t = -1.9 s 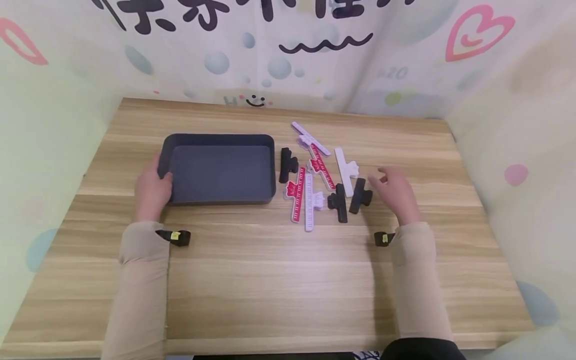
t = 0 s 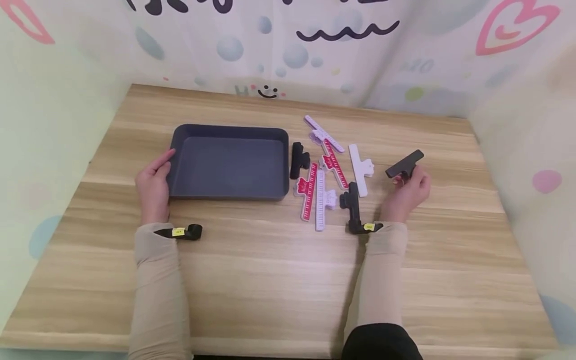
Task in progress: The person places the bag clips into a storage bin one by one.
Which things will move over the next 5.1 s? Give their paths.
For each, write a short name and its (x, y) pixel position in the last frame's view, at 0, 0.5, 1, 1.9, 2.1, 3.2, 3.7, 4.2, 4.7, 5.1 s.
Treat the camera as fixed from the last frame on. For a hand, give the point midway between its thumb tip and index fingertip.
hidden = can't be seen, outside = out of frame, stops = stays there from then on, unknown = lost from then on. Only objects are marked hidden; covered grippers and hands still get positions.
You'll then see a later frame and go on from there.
black bag clip: (405, 165) (381, 152) (346, 146) (288, 142) (276, 143) (228, 150) (222, 171) (222, 169) (215, 168) (215, 166)
right hand: (415, 168) (389, 156) (355, 148) (293, 143) (281, 144) (236, 149) (227, 165) (225, 167) (222, 166) (220, 165)

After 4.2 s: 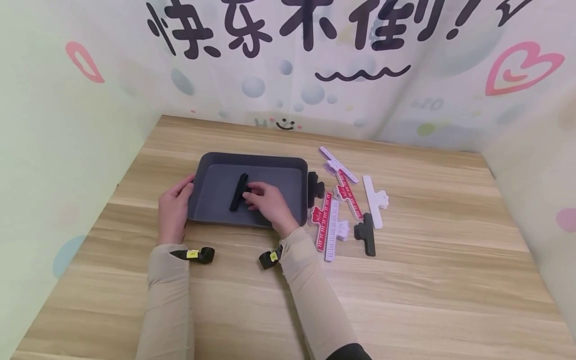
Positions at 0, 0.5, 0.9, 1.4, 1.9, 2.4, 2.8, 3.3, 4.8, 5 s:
right hand: (244, 190) (242, 189) (240, 188) (247, 183) (262, 173) (293, 163) (317, 163) (327, 168) (319, 184) (319, 185)

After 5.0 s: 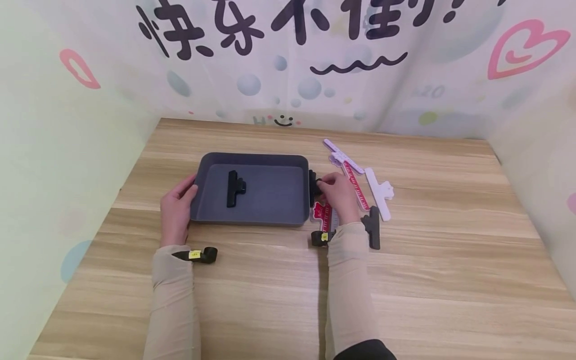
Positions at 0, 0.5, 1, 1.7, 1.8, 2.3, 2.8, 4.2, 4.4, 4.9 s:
black bag clip: (313, 187) (314, 185) (317, 177) (319, 170) (318, 170) (306, 166) (287, 168) (258, 181) (255, 186) (252, 193)
right hand: (319, 181) (318, 181) (324, 171) (328, 164) (327, 163) (313, 162) (293, 166) (264, 178) (261, 182) (258, 188)

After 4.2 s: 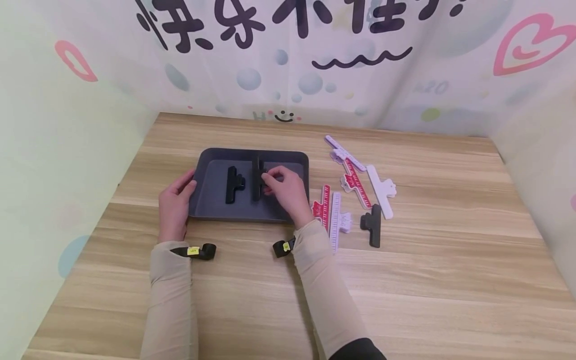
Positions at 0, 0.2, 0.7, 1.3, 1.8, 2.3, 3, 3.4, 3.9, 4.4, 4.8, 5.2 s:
black bag clip: (257, 178) (255, 183) (252, 190) (249, 196) (244, 197) stops
right hand: (263, 175) (261, 179) (258, 185) (254, 191) (251, 195) (250, 193) (265, 180) (283, 170) (307, 159) (327, 158) (338, 158) (345, 161)

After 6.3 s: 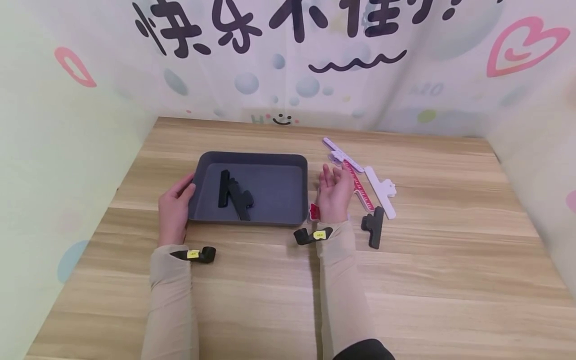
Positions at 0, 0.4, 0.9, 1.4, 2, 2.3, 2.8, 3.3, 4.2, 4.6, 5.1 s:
red and white bag clip: (358, 186) (362, 187) (365, 188) (362, 187) (372, 191) (373, 188) (360, 178) (342, 164) (307, 161) (288, 164) (267, 175)
right hand: (338, 167) (342, 168) (346, 168) (341, 167) (356, 174) (357, 171) (348, 164) (330, 158) (314, 164) (295, 166) (274, 173)

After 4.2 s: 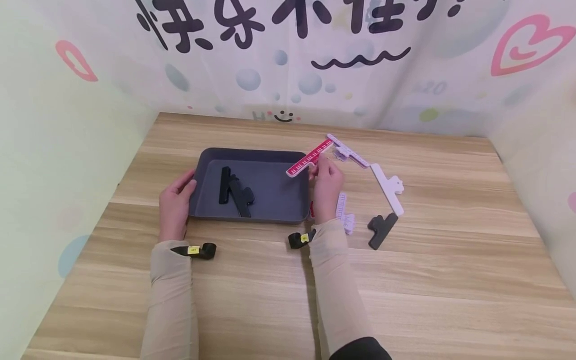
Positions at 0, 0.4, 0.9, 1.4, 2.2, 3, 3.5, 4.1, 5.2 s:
red and white bag clip: (310, 159) (290, 162) (269, 173) (262, 183) (259, 186) (256, 184) stops
right hand: (316, 162) (297, 164) (276, 170) (265, 180) (253, 190) (252, 190) (260, 182) (266, 175) (329, 157)

